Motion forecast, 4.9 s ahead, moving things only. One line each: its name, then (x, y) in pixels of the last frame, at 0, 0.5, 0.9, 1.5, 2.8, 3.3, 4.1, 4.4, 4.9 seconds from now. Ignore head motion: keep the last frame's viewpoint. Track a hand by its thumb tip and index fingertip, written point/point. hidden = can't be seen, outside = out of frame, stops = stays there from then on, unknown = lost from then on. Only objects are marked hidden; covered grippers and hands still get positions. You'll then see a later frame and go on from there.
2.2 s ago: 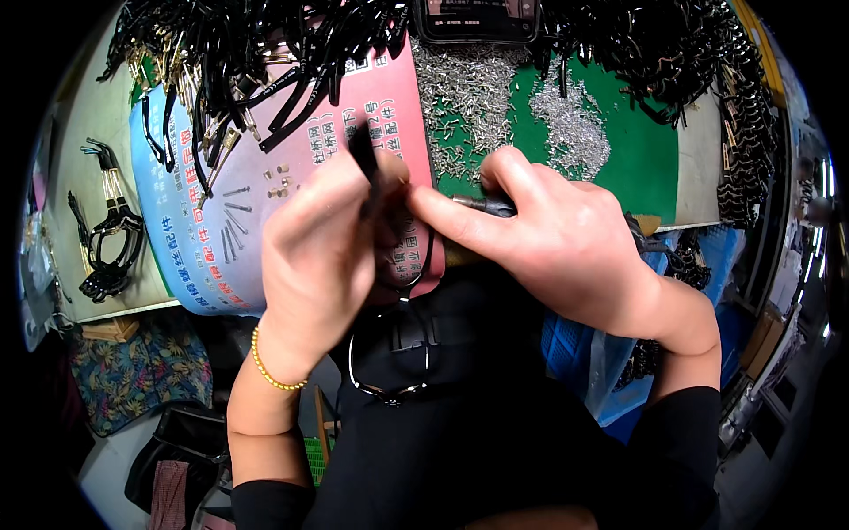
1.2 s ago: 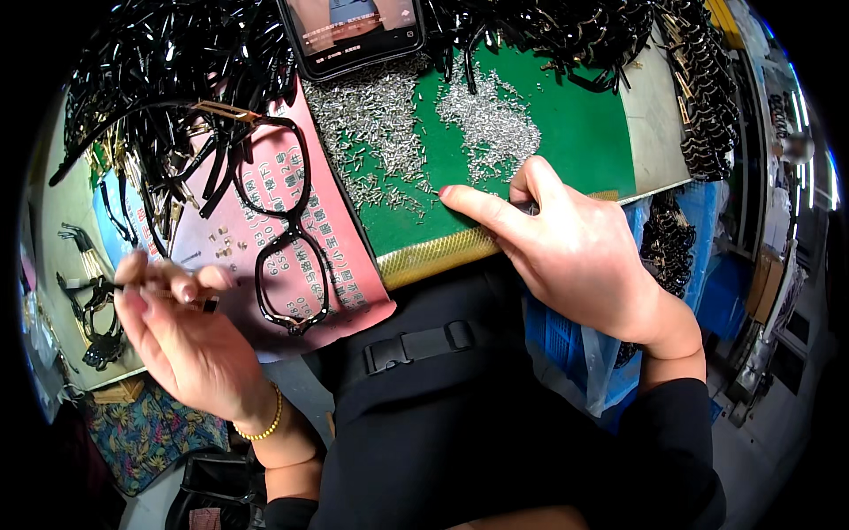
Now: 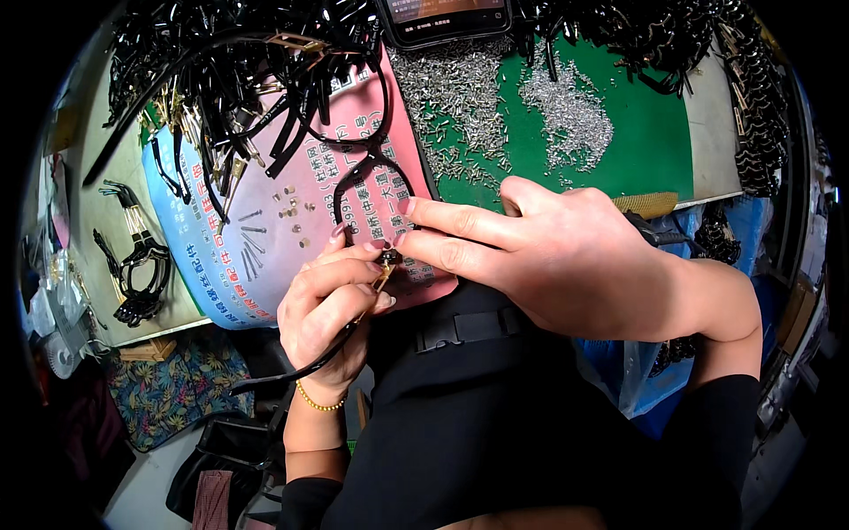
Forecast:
electric screwdriver: (637, 231) (633, 224) (630, 230) (557, 226) (720, 84) (718, 95) (716, 44) (729, 269) (665, 74)
black eyeglass frame: (363, 152) (366, 154) (369, 155) (198, 382) hidden hidden hidden hidden hidden
black eyeglass frame: hidden hidden hidden hidden (738, 18) (738, 18) (714, 31) (662, 44) (338, 229)
black and gold temple arm: (332, 350) (346, 347) (366, 365) hidden hidden hidden hidden hidden hidden
left hand: (393, 291)/(375, 289) (379, 271)/(374, 281) (396, 283)/(385, 277) (241, 389)/(229, 360) unknown
right hand: (507, 255)/(424, 241) (506, 258)/(423, 246) (487, 259)/(421, 244) (540, 245)/(516, 199) (721, 14)/(703, 21) (720, 32)/(696, 25) (715, 52)/(718, 59) (726, 174)/(713, 156) (671, 95)/(672, 79)

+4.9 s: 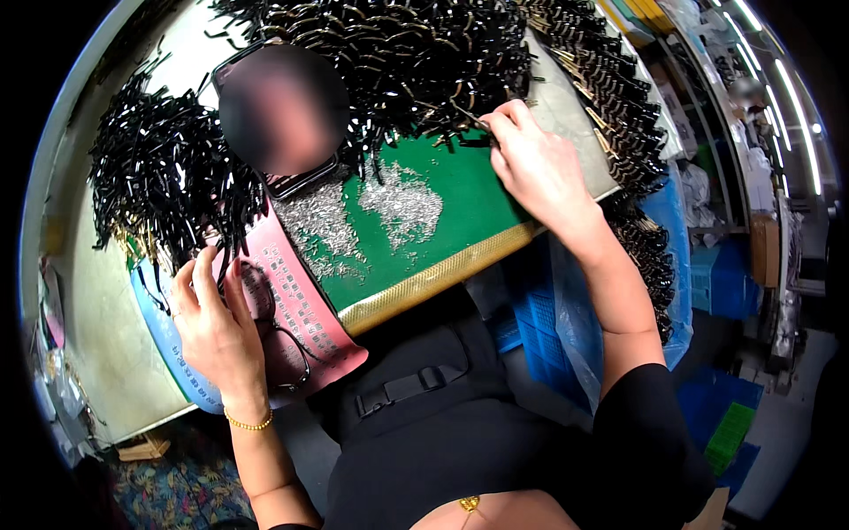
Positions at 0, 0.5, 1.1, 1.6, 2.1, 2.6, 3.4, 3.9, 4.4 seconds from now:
electric screwdriver: (488, 129) (505, 131) (493, 167) (498, 215) (471, 246) (486, 230) (482, 319) (444, 339) (476, 250)
black and gold temple arm: hidden (485, 158) (476, 163) (459, 210) (432, 249) (446, 231) (431, 333) (426, 360) (364, 240)
left hand: (224, 266)/(210, 249) (399, 279)/(420, 236) (259, 218)/(261, 204) (204, 299)/(191, 299) (178, 303)/(168, 295) (167, 325)/(164, 295) (403, 359)/(405, 340) (390, 380)/(403, 360) (388, 297)/(383, 269)
right hand: (499, 143)/(496, 129) (505, 137)/(489, 115) (498, 174)/(495, 159) (469, 220)/(464, 206) (444, 260)/(436, 247) (452, 242)/(441, 229) (441, 336)/(413, 324) (440, 371)/(436, 334) (470, 269)/(429, 247)

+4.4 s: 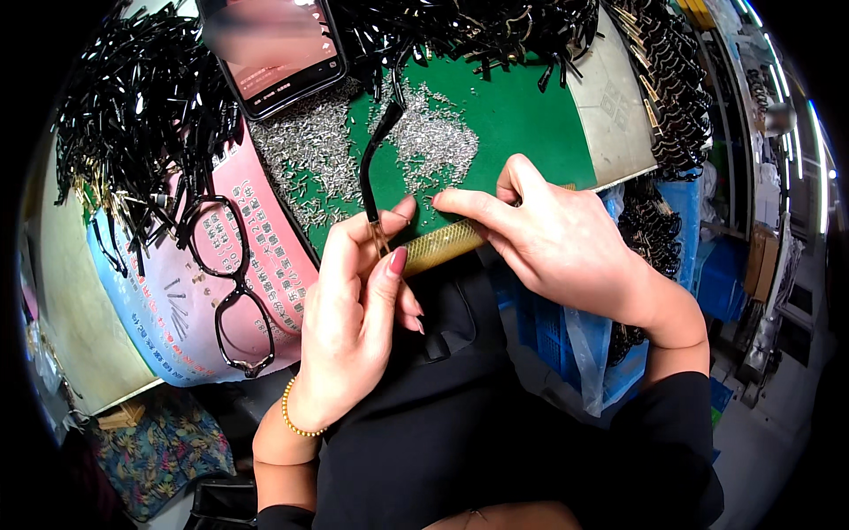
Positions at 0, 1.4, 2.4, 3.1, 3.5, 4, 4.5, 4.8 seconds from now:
electric screwdriver: (511, 208) (533, 312) hidden (610, 209) (572, 177) (578, 214) (513, 261) (546, 249)
black and gold temple arm: (367, 179) (404, 194) (202, 216) (97, 215) (126, 258) (208, 341) (364, 432) (371, 398)
black and gold temple arm: hidden hidden hidden (561, 218) (562, 211) (562, 203) (486, 258) (527, 230)
left hand: (394, 257)/(390, 219) (378, 260)/(377, 218) (240, 273)/(221, 238) (119, 185)/(123, 200) (110, 170)/(115, 185) (139, 283)/(135, 267) (398, 338)/(400, 309) (407, 307)/(405, 297)
right hand: (499, 230)/(452, 196) (461, 279)/(427, 241) (223, 174)/(218, 162) (556, 238)/(535, 194) (545, 168)/(545, 161) (512, 229)/(516, 218) (426, 316)/(440, 279) (477, 258)/(495, 237)

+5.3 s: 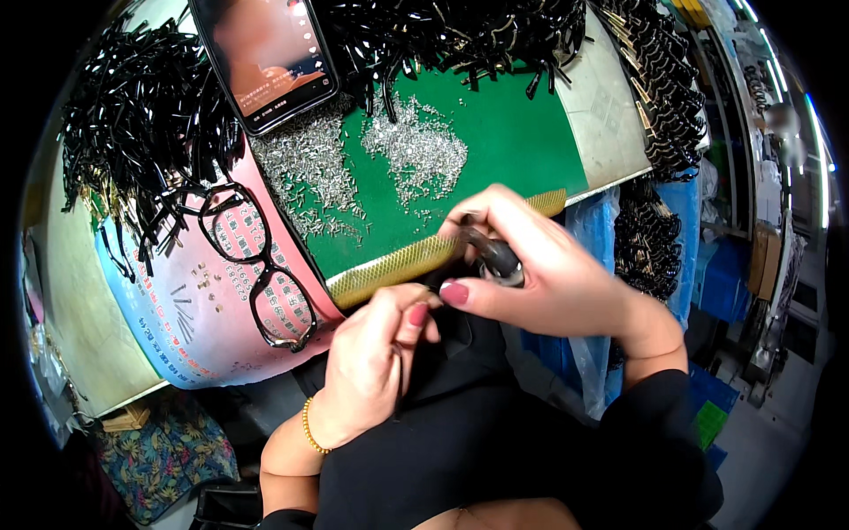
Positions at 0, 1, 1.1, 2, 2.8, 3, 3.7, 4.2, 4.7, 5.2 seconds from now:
electric screwdriver: (499, 258) (476, 270) (474, 271) (474, 186) (464, 242) (476, 216) (468, 212) (469, 210) (461, 206) (388, 253)
black eyeglass frame: (263, 265) (263, 265) (263, 265) (263, 265) (263, 265) (263, 265) (275, 275) (283, 282) (306, 324) (321, 346)
black and gold temple arm: (356, 372) (341, 325) (342, 328) (260, 372) (278, 413) (253, 397) (168, 327) (122, 271) (182, 238) (228, 257)
black and gold temple arm: (454, 258) (372, 208) (372, 209) (210, 246) (232, 283) (349, 263) (251, 224) (117, 230) (193, 210) (239, 237)
left hand: (418, 309)/(421, 296) (372, 276)/(376, 240) (372, 276)/(376, 241) (240, 276)/(236, 253) (267, 304)/(266, 286) (338, 272)/(352, 237) (298, 245)/(300, 225) (178, 226)/(177, 196) (242, 239)/(244, 222) (266, 260)/(273, 249)
right hand: (462, 276)/(463, 236) (453, 278)/(402, 236) (452, 285)/(401, 244) (329, 201)/(271, 151) (470, 254)/(442, 214) (479, 242)/(428, 208) (456, 234)/(408, 203) (466, 234)/(412, 195) (457, 227)/(391, 181) (405, 274)/(323, 267)

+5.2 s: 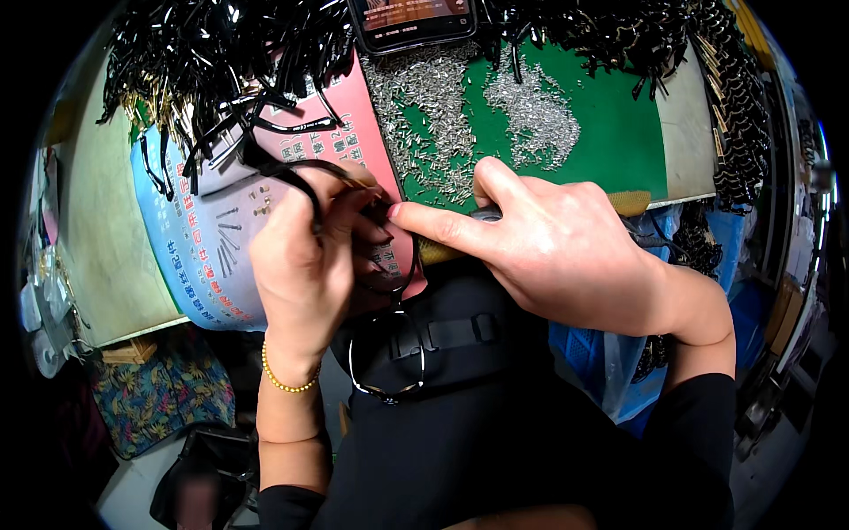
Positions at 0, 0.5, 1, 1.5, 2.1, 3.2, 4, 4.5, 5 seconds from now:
electric screwdriver: (488, 213) (475, 208) (608, 203) (582, 192) (590, 185) (617, 232) (591, 220) (639, 95) (629, 47)
black eyeglass frame: (394, 302) (391, 304) (393, 302) (350, 191) (350, 191) (351, 152) (354, 148) (87, 284) (126, 273)
black and gold temple arm: (300, 184) (304, 175) (312, 165) (178, 187) (262, 347) hidden (334, 352) (170, 304) (100, 270)
black and gold temple arm: (318, 164) (313, 150) (319, 134) (244, 36) (244, 36) (198, 41) (192, 39) (135, 143) (118, 198)
left hand: (346, 195)/(356, 185) (352, 188)/(356, 189) (352, 188)/(363, 182) (167, 180)/(187, 135) (289, 316)/(278, 311) (359, 278)/(356, 264) (365, 277)/(356, 266) (100, 270)/(107, 256) (171, 158)/(173, 154)
right hand: (498, 240)/(415, 214) (483, 228)/(405, 201) (448, 217)/(415, 174) (568, 209)/(524, 167) (573, 207)/(522, 153) (484, 261)/(405, 245) (435, 253)/(398, 223) (633, 100)/(638, 91) (619, 55)/(630, 37)

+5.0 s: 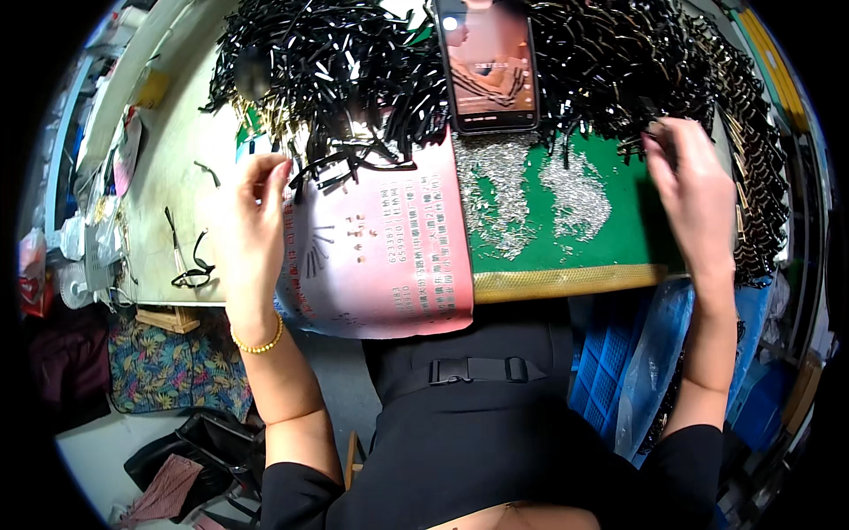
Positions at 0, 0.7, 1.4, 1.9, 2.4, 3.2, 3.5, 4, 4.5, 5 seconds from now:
electric screwdriver: (659, 136) (681, 239) (659, 229) (689, 270) (620, 282) (622, 262) (616, 259) (584, 309) (572, 296) hidden
black and gold temple arm: hidden hidden (640, 213) (675, 256) (596, 265) (515, 200) (494, 207) (521, 211) (540, 223) (342, 162)
left hand: (282, 166)/(281, 163) (298, 163)/(286, 156) (281, 184)/(280, 176) (254, 229)/(263, 216) (514, 306)/(519, 297) (501, 265)/(504, 232) (484, 266)/(491, 246) (500, 268)/(506, 249) (492, 276)/(502, 240) (328, 177)/(337, 146)
right hand: (651, 143)/(661, 127) (667, 232)/(674, 228) (658, 246)/(665, 219) (644, 257)/(649, 247) (576, 265)/(577, 264) (602, 278)/(580, 245) (602, 280)/(575, 243) (560, 303)/(529, 257) (548, 320)/(541, 261) (372, 215)/(388, 195)

